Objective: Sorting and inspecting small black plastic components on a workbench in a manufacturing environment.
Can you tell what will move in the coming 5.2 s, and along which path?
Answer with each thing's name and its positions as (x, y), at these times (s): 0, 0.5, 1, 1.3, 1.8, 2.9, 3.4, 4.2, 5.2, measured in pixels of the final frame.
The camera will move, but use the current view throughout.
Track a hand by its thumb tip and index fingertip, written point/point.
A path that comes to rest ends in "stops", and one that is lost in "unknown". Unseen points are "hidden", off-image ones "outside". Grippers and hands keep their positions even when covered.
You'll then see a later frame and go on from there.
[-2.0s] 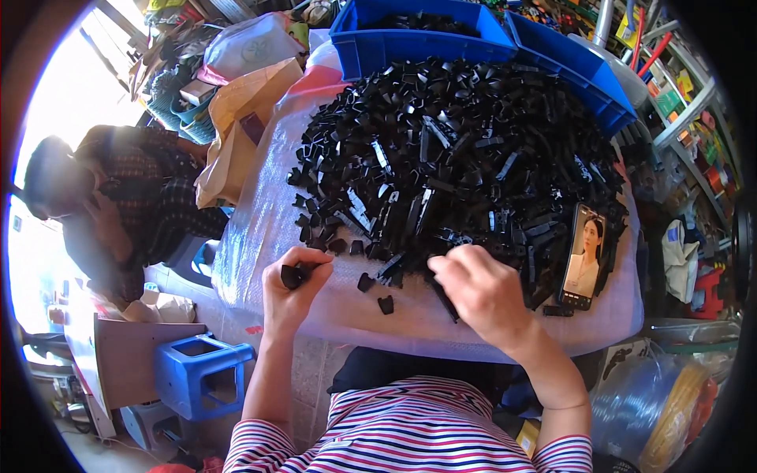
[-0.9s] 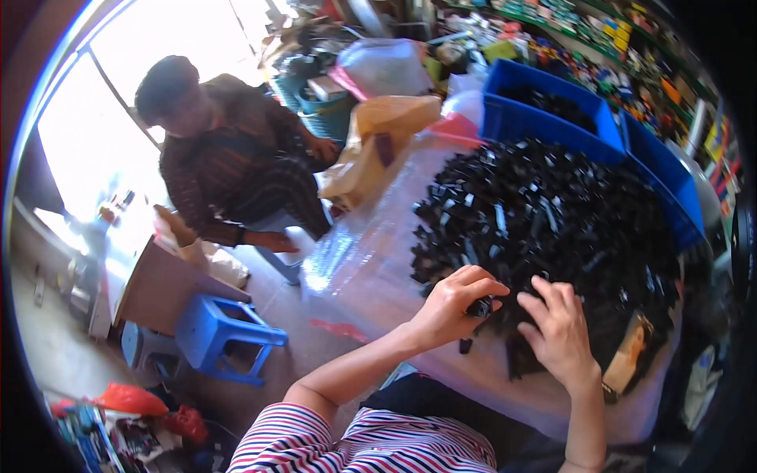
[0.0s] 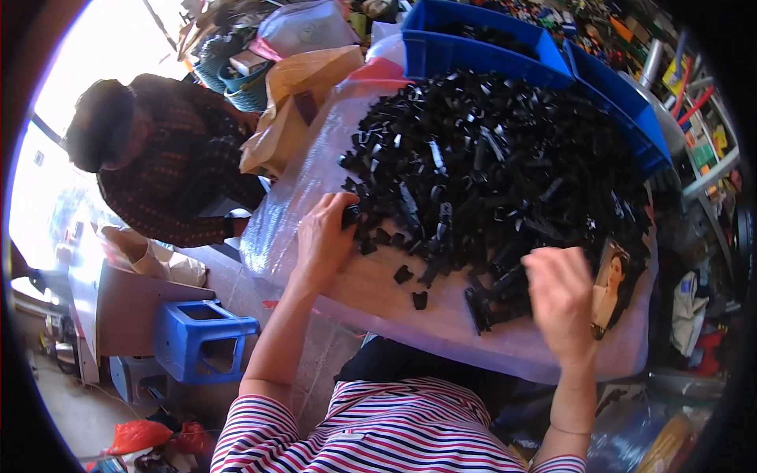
bunch of black plastic clips: (350, 215) (309, 214) (339, 235) (407, 247) (414, 252) (323, 245) (337, 236) (418, 245) (432, 253)
long black plastic clip: hidden hidden (479, 242) (469, 292) (488, 298) hidden hidden hidden hidden
long black plastic clip: hidden hidden hidden hidden hidden hidden (476, 285) (466, 282) (490, 295)
small black plastic cap: hidden (340, 216) (370, 245) (446, 274) (455, 273) hidden hidden hidden hidden
left hand: (357, 215)/(352, 200) (333, 217)/(337, 201) (364, 248)/(372, 237) (436, 270)/(444, 262) (450, 258)/(451, 258) (320, 240)/(332, 223) (339, 231)/(342, 220) (450, 263)/(448, 251) (468, 266)/(462, 255)
right hand: (540, 274)/(534, 262) (438, 298)/(426, 277) (486, 260)/(489, 240) (465, 302)/(484, 291) (478, 305)/(488, 285) (456, 236)/(461, 206) (469, 295)/(480, 273) (452, 292)/(471, 262) (489, 304)/(495, 296)

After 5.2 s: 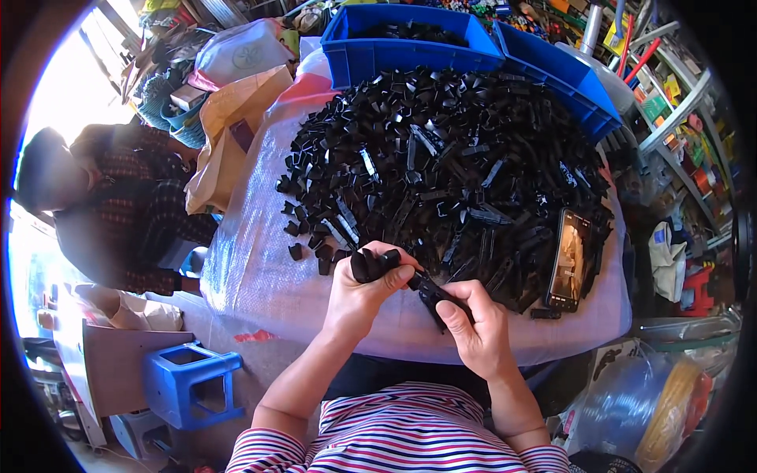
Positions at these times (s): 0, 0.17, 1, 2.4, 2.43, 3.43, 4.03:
bunch of black plastic clips: (373, 265) (376, 271) (355, 293) hidden hidden hidden hidden
long black plastic clip: (440, 294) (440, 296) (408, 308) hidden hidden hidden hidden
long black plastic clip: hidden hidden hidden hidden hidden (507, 231) (473, 248)
small black plastic cap: hidden hidden hidden hidden hidden (308, 242) (411, 247)
left hand: (411, 271)/(405, 260) (414, 275)/(408, 264) (379, 290)/(381, 276) (375, 6)/(378, 18) outside/(365, 8) (297, 234)/(302, 226) (402, 234)/(412, 233)
right hand: (441, 304)/(447, 294) (438, 303)/(444, 293) (406, 332)/(425, 322) (476, 224)/(476, 222) (475, 222)/(475, 222) (499, 232)/(515, 224) (477, 263)/(486, 246)

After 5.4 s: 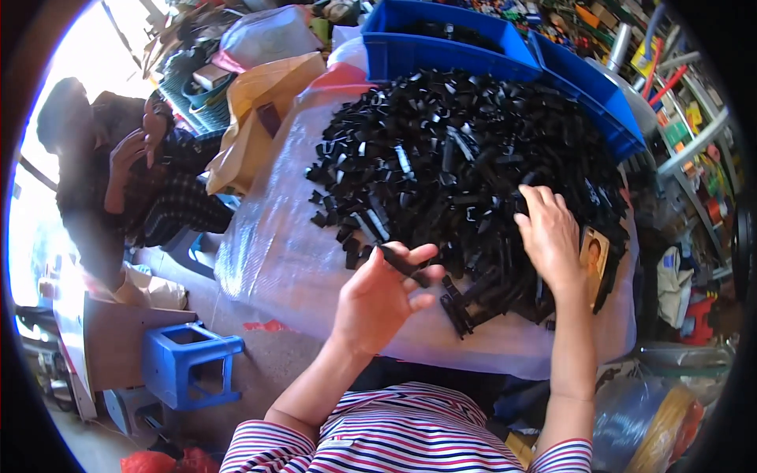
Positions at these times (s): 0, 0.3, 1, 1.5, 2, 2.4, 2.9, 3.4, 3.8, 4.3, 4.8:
long black plastic clip: (405, 266) (349, 266) (356, 252) (381, 275) (372, 289) (312, 281) (359, 259) (356, 251) (361, 259) (367, 259) (389, 284)
long black plastic clip: hidden (530, 216) (476, 291) (450, 292) (402, 271) hidden hidden hidden hidden hidden hidden
long black plastic clip: hidden hidden hidden hidden hidden (469, 201) (520, 293) (487, 307) (448, 290) stops
left hand: (369, 251)/(398, 251) (348, 269)/(347, 250) (394, 245)/(402, 247) (426, 267)/(428, 268) (398, 273)/(412, 263) (324, 281)/(339, 252) (356, 261)/(359, 239) (353, 262)/(359, 241) (400, 265)/(406, 251) (405, 251)/(411, 255) (430, 273)/(430, 270)
right hand: (514, 219)/(514, 198) (518, 214)/(524, 206) (465, 296)/(467, 282) (453, 298)/(457, 288) (414, 288)/(424, 281) (475, 204)/(475, 187) (525, 293)/(530, 261) (472, 315)/(492, 303) (451, 309)/(456, 292) (450, 302)/(460, 283) (454, 297)/(459, 294)

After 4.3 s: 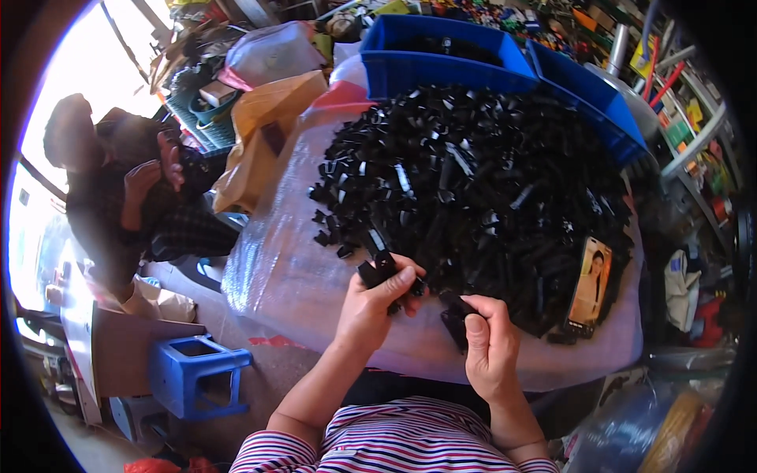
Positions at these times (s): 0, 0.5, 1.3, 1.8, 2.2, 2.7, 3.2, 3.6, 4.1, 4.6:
long black plastic clip: (373, 277) (394, 302) (270, 273) (324, 251) (366, 290) (398, 284) (388, 271) (401, 282) (394, 271) (378, 270)
long black plastic clip: hidden hidden (458, 177) (479, 205) (437, 300) (450, 307) (452, 322) (437, 347) (448, 313) (463, 311)
left hand: (410, 269)/(416, 273) (435, 291)/(436, 288) (307, 266)/(303, 256) (332, 247)/(330, 234) (406, 286)/(403, 273) (429, 298)/(438, 278) (429, 276)/(434, 273) (443, 280)/(445, 276) (424, 256)/(430, 254) (418, 259)/(419, 255)
right hand: (455, 320)/(465, 301) (459, 314)/(465, 311) (469, 177)/(469, 170) (487, 214)/(500, 208) (445, 312)/(462, 297) (451, 318)/(465, 309) (459, 329)/(470, 317) (454, 321)/(463, 307) (457, 324)/(467, 314) (455, 318)/(466, 307)

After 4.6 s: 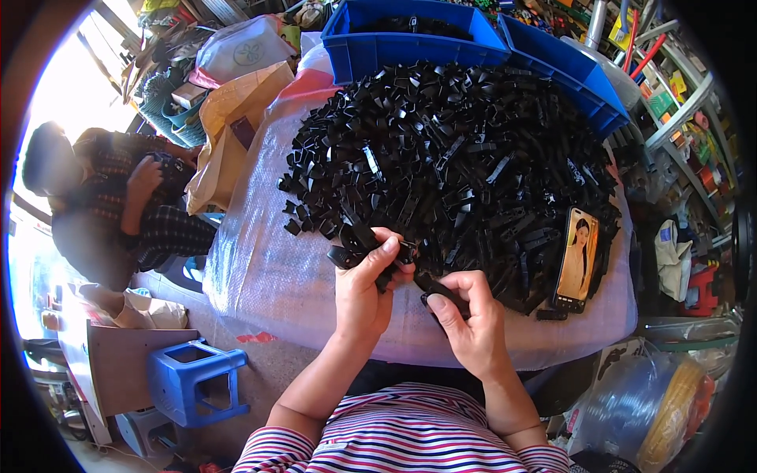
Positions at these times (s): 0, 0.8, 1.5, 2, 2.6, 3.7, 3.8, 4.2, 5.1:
long black plastic clip: (348, 257) (360, 280) (369, 303) (375, 224) hidden hidden hidden hidden hidden
long black plastic clip: hidden hidden hidden hidden hidden (446, 315) (449, 316) (438, 311) (452, 301)
left hand: (388, 242)/(389, 238) (416, 266)/(411, 261) (420, 281)/(415, 275) (374, 196)/(389, 187) (342, 107)/(341, 90) (417, 283)/(419, 283) (420, 290)/(423, 290) (423, 298)/(434, 299) (416, 271)/(418, 273)
right hand: (432, 300)/(444, 288) (444, 298)/(453, 285) (434, 289)/(440, 287) (467, 182)/(456, 166) (478, 171)/(474, 157) (427, 329)/(442, 294) (428, 331)/(445, 295) (438, 312)/(444, 288) (444, 305)/(458, 282)

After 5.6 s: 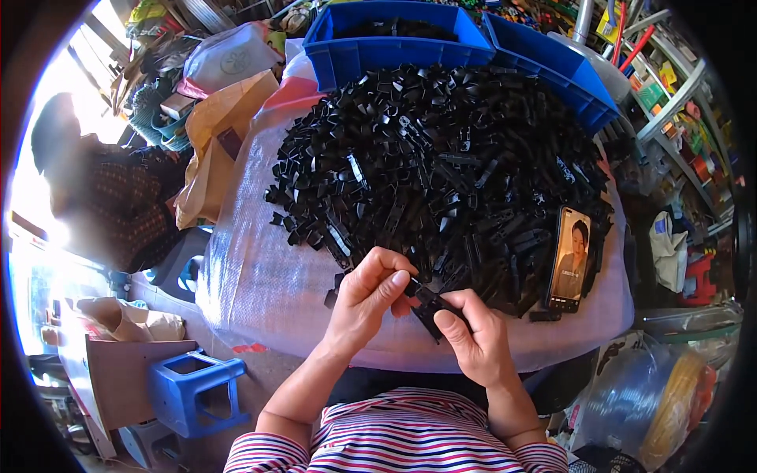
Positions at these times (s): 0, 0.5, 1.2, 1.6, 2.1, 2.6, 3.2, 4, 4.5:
long black plastic clip: (433, 302) (420, 302) (321, 313) (354, 302) (387, 287) (387, 293) (365, 323) (301, 311) (344, 316)
long black plastic clip: hidden hidden hidden (409, 321) (431, 313) (444, 312) (415, 321) hidden hidden
left hand: (403, 271)/(408, 272) (405, 293)/(410, 287) (320, 299)/(320, 291) (391, 302)/(385, 287) (406, 283)/(419, 285) (419, 281)/(429, 281) (401, 299)/(405, 296) (329, 298)/(328, 279) (358, 315)/(363, 303)
right hand: (440, 312)/(442, 305) (419, 308)/(426, 306) (465, 225)/(469, 210) (405, 332)/(406, 293) (425, 326)/(434, 299) (444, 322)/(450, 307) (401, 326)/(414, 312) (433, 313)/(437, 297) (427, 306)/(437, 302)

